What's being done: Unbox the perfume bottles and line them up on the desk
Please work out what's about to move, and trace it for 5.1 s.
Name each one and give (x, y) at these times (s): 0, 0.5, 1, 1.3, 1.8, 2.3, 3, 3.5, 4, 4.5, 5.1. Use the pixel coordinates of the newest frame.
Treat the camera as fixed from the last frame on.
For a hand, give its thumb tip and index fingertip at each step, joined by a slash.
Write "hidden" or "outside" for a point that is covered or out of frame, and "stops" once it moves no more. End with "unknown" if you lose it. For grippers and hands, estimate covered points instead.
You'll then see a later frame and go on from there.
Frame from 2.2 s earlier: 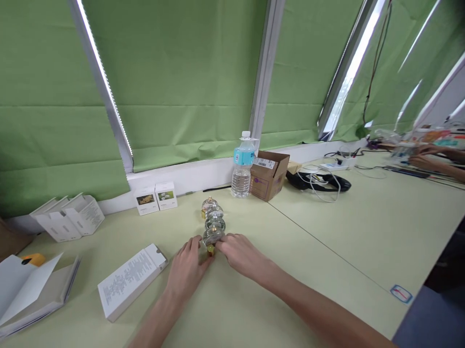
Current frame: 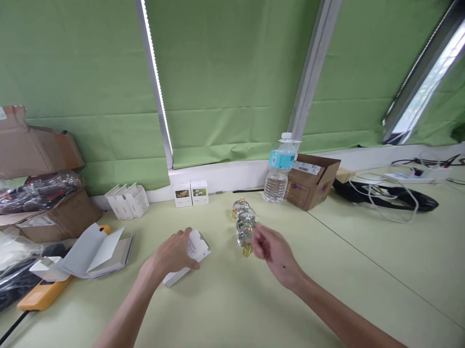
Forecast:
white perfume carton with printed text: (187, 257) (214, 262) (204, 271) (189, 280) stops
white folded cardboard insert: (201, 244) (227, 256) (232, 245) (237, 236) (236, 243) (233, 249) (216, 234) (195, 221) (148, 225) (106, 221) (100, 230)
left hand: (197, 265)/(194, 235) (220, 292)/(223, 254) (208, 297)/(212, 254) (231, 279)/(218, 227) (227, 249)/(224, 231) (218, 236)/(220, 232) (192, 223)/(192, 209) (185, 232)/(188, 219) (145, 233)/(142, 227) (103, 234)/(98, 229) (94, 246)/(91, 238)
right hand: (261, 222)/(262, 241) (231, 256)/(229, 265) (247, 237)/(254, 251) (255, 229)/(262, 244) (257, 229)/(265, 243) (254, 227)/(251, 243) (241, 243)/(234, 241) (242, 239)/(233, 233) (237, 246)/(229, 248) (235, 251)/(228, 255) (234, 254)/(228, 258)

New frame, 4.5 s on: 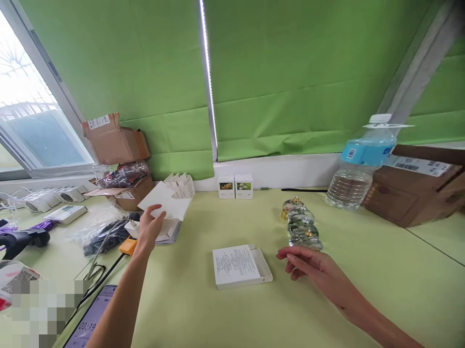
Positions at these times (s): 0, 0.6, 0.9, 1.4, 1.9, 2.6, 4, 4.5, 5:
white perfume carton with printed text: (238, 266) (238, 266) (238, 266) (238, 266) (238, 266) (242, 266) (196, 194) (195, 186) (195, 186)
white folded cardboard insert: (166, 202) (162, 208) (161, 216) (160, 221) (161, 224) (165, 229) stops
left hand: (165, 212)/(161, 207) (159, 219)/(157, 213) (157, 228)/(158, 218) (152, 232)/(157, 222) (149, 223)/(153, 217) (235, 295)/(235, 256) (201, 205)/(196, 203) (206, 200)/(201, 198) (228, 195)/(223, 177)
right hand: (290, 254)/(279, 256) (287, 257)/(278, 259) (285, 260)/(275, 264) (283, 266)/(276, 272) (282, 267)/(275, 274) (282, 269)/(277, 276) (280, 271)/(276, 279) (277, 273)/(273, 278) (276, 274)/(271, 272)

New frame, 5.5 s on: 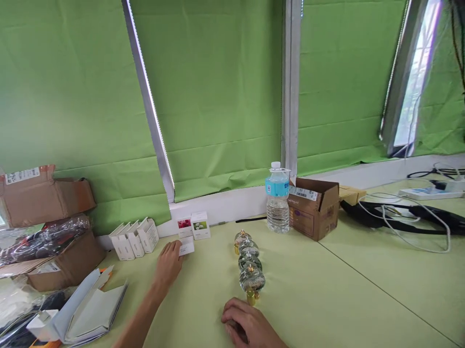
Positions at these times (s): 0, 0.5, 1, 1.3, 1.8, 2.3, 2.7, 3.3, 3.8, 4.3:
white perfume carton with flower picture: (185, 246) (201, 309) (209, 326) (212, 332) (217, 346) (218, 342) (211, 340) (217, 342) (215, 341) (217, 344)
left hand: (181, 255)/(185, 247) (206, 320)/(196, 280) outside/(212, 294) outside/(208, 302) outside/(220, 319) outside/(217, 325) outside/(214, 318) outside/(219, 321) outside/(217, 320) outside/(220, 326)
right hand: (233, 332)/(222, 327) (223, 335)/(215, 300) (221, 328)/(210, 333) (220, 328)/(206, 320) outside/(207, 334) (234, 336)/(223, 332) (227, 332)/(223, 333) (232, 341)/(228, 346) (233, 345)/(224, 346) (224, 346)/outside

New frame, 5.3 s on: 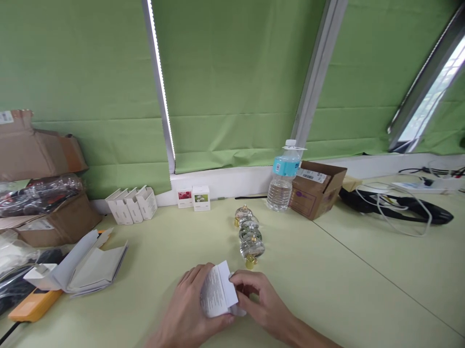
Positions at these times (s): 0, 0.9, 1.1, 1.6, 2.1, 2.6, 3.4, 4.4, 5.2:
white perfume carton with flower picture: (216, 292) (217, 294) (220, 300) (227, 306) (228, 305) (228, 306) (225, 301) (211, 301) (204, 302)
left hand: (226, 318)/(223, 276) (229, 321)/(225, 279) (231, 335)/(227, 287) (241, 346)/(232, 286) (241, 345)/(232, 287) (243, 347)/(232, 286) (236, 340)/(228, 290) (238, 347)/(231, 280) (230, 346)/(226, 291)
right hand: (230, 295)/(229, 301) (235, 306)/(232, 308) (233, 318)/(229, 316) (232, 316)/(232, 319) (233, 317)/(230, 316) (230, 314)/(229, 317) (228, 315)/(232, 304) (231, 307)/(237, 304) (232, 307)/(234, 303)

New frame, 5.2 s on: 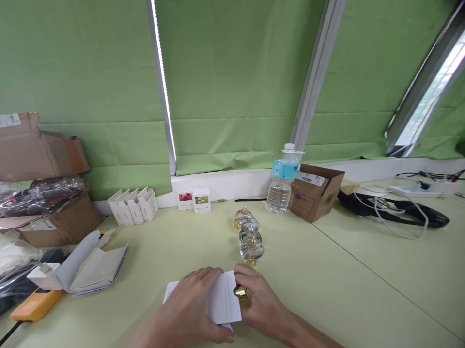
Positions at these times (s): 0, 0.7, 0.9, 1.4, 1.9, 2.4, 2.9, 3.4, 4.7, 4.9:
white perfume carton with flower picture: (205, 302) (181, 293) (179, 293) (163, 284) stops
white folded cardboard insert: (228, 296) (207, 288) (207, 288) (194, 263) stops
round glass perfume bottle: (237, 299) (223, 290) (223, 292) (222, 294) (214, 304) (214, 300) (218, 290) (217, 287) (224, 281) (234, 279)
gold perfume cap: (241, 292) (244, 282) (243, 282) (243, 284) (226, 284) (223, 278) (245, 264) (243, 298) (247, 299) (247, 299)
left hand: (230, 345)/(226, 291) (207, 330)/(212, 278) (205, 325)/(209, 278) (224, 330)/(211, 253) (223, 316)/(231, 281) (221, 305)/(226, 287) (219, 301)/(220, 284) (218, 293)/(220, 285) (222, 288)/(221, 276) (229, 286)/(228, 275)
right hand: (232, 307)/(234, 303) (238, 290)/(235, 288) (238, 287)/(237, 287) (240, 291)/(238, 290) (232, 291)/(235, 297) (222, 292)/(222, 282) (246, 269)/(240, 269) (251, 316)/(248, 306) (268, 264)/(262, 269) (280, 269)/(276, 272)

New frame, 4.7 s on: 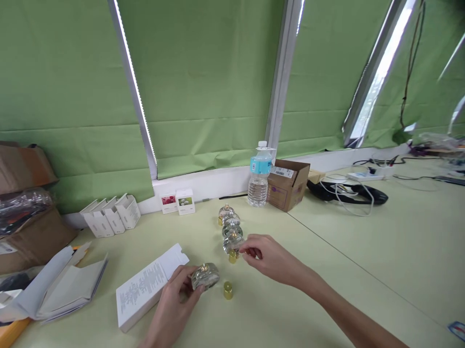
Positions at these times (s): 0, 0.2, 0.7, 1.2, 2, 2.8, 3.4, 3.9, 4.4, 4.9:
white perfume carton with flower picture: (145, 289) (145, 289) (145, 289) (145, 289) (145, 289) (145, 289) (151, 287) (184, 296) (164, 321) (164, 335)
white folded cardboard insert: (174, 260) (174, 260) (174, 260) (174, 260) (174, 260) (174, 260) (177, 261) (209, 284) (216, 267) (221, 260)
round glass perfume bottle: (205, 276) (214, 274) (237, 260) (238, 260) (239, 258) (239, 259) (239, 259) (239, 259) hidden hidden
gold perfume cap: (228, 289) (228, 289) (228, 289) (228, 289) (232, 287) (242, 274) (239, 277) stops
left hand: (204, 284)/(204, 273) (211, 281)/(211, 271) (234, 267)/(231, 261) (236, 264)/(230, 263) (228, 296)/(234, 294) (234, 281)/(232, 284) (179, 281)/(175, 256) (208, 325)/(207, 281) (207, 336)/(196, 257) (205, 283)/(208, 249)
right hand: (245, 254)/(241, 260) (257, 258)/(254, 261) (268, 274)/(261, 276) (256, 279)/(252, 284) (262, 273)/(257, 284) (255, 270)/(261, 280) (232, 314)/(237, 326) (230, 302)/(216, 289) (244, 257)/(233, 262) (259, 246)/(245, 245)

